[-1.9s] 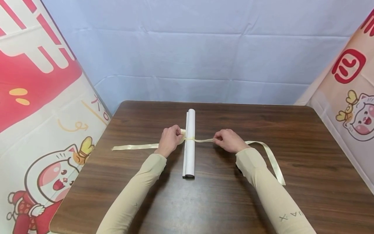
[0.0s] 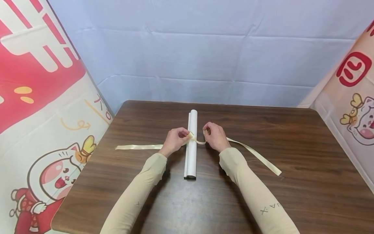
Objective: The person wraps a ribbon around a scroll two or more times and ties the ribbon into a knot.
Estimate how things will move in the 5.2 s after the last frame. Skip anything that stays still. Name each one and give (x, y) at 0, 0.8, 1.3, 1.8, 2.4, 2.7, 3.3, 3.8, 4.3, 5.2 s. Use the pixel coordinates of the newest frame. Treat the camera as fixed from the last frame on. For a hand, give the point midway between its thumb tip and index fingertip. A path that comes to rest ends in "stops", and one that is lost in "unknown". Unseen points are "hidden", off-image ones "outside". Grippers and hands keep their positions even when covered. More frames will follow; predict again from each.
left hand: (194, 136) (194, 136) (195, 138) (194, 137) (192, 140) (188, 140) (180, 141) (176, 145) (170, 145) (167, 156)
right hand: (209, 130) (202, 130) (197, 129) (194, 134) (196, 135) (197, 135) stops

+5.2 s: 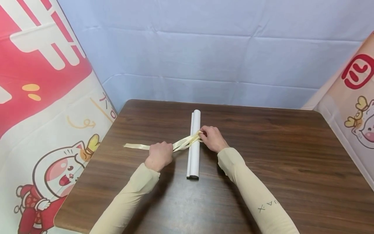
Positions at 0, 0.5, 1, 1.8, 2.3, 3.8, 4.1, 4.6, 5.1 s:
left hand: (171, 155) (170, 160) (174, 167) (185, 192) (196, 198) (202, 175) (195, 154) (198, 135) (198, 137)

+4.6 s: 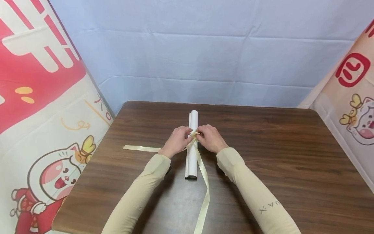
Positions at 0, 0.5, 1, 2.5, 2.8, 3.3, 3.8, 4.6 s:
left hand: (196, 135) (196, 137) (195, 137) (195, 138) (195, 139) (196, 139) (193, 138) (184, 141)
right hand: (200, 135) (199, 135) (201, 144) (200, 138) (200, 138) (202, 137) (202, 138) (213, 142)

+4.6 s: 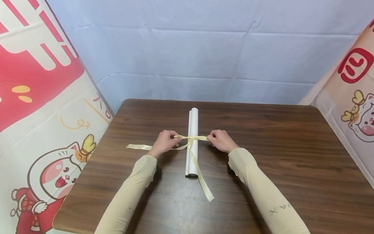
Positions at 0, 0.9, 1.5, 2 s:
left hand: (185, 139) (179, 142) (178, 141) unknown
right hand: (214, 140) (224, 140) (225, 140) unknown

